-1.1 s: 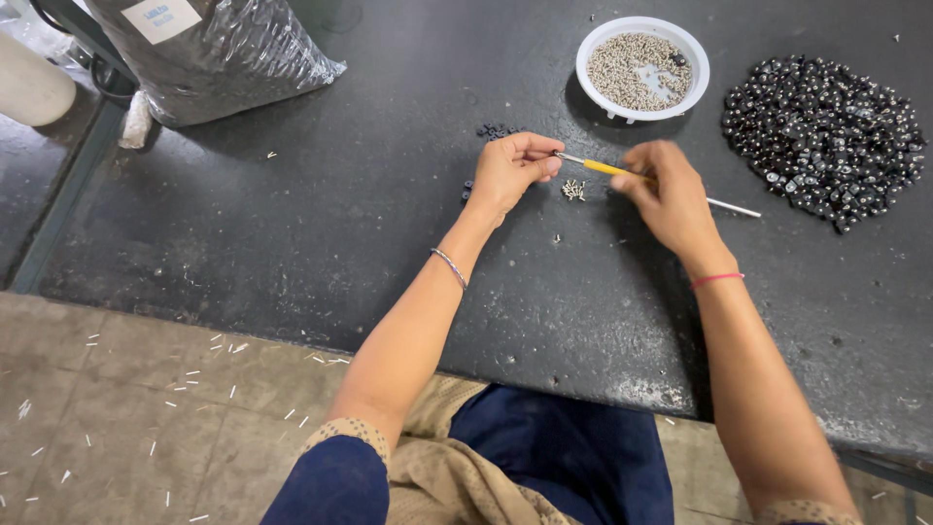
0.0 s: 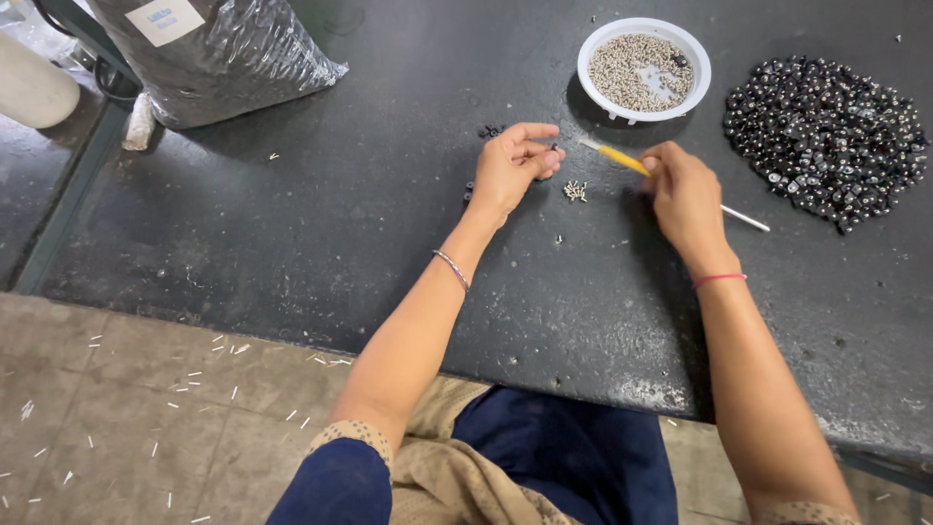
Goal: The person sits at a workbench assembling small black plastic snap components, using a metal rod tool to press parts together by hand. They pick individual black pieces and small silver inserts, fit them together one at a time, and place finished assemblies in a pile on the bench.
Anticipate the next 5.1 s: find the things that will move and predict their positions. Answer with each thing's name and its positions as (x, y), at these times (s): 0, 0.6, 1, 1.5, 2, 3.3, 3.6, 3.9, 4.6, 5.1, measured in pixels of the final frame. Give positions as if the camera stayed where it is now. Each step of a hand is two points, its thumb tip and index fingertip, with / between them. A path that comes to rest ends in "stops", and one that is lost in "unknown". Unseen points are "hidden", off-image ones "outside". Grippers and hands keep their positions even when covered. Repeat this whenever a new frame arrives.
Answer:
small black snap piece: (555, 147) (585, 190) hidden hidden hidden hidden hidden hidden hidden hidden
small black snap piece: hidden hidden hidden hidden hidden (590, 167) (596, 172) (607, 174) (593, 151) (573, 135)
left hand: (554, 158)/(555, 133) (582, 198)/(584, 147) (539, 141)/(524, 100) (494, 115)/(492, 108) (516, 151)/(521, 144) (585, 176)/(583, 167) (590, 178)/(588, 171) (600, 181)/(598, 177) (584, 156)/(581, 148) (568, 140)/(581, 129)
right hand: (650, 163)/(647, 163) (594, 191)/(594, 181) (864, 113)/(857, 106) (801, 112)/(794, 111) (627, 168)/(622, 158) (598, 172)/(610, 168) (605, 171)/(621, 164) (618, 174)/(620, 168) (596, 199)/(601, 189) (596, 183)/(605, 177)

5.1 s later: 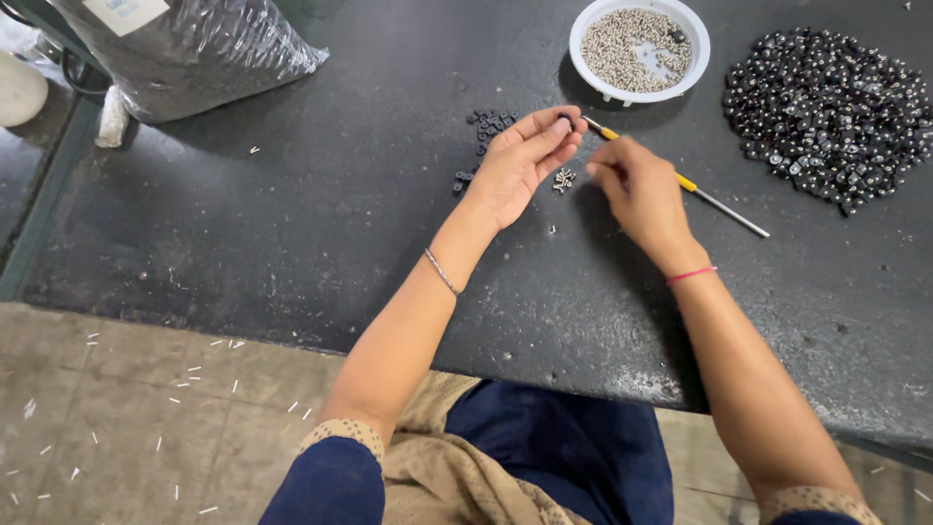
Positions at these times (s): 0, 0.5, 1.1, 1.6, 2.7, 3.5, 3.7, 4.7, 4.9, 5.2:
small black snap piece: (566, 118) (554, 111) (548, 113) (567, 132) (601, 156) hidden hidden hidden hidden hidden
left hand: (561, 123)/(574, 111) (550, 119)/(564, 111) (549, 119)/(555, 117) (566, 134)/(572, 133) (595, 165)/(592, 158) (577, 153)/(577, 131) (495, 96)/(495, 85) (530, 128)/(528, 123) (550, 132)/(545, 123) (557, 144)/(560, 129)
right hand: (591, 168)/(600, 162) (606, 165)/(604, 153) (610, 156)/(615, 149) (608, 153)/(619, 149) (606, 156)/(614, 150) (658, 141)/(662, 137) (816, 108)/(847, 72) (579, 180)/(566, 165) (581, 187)/(575, 175) (581, 188)/(578, 175)

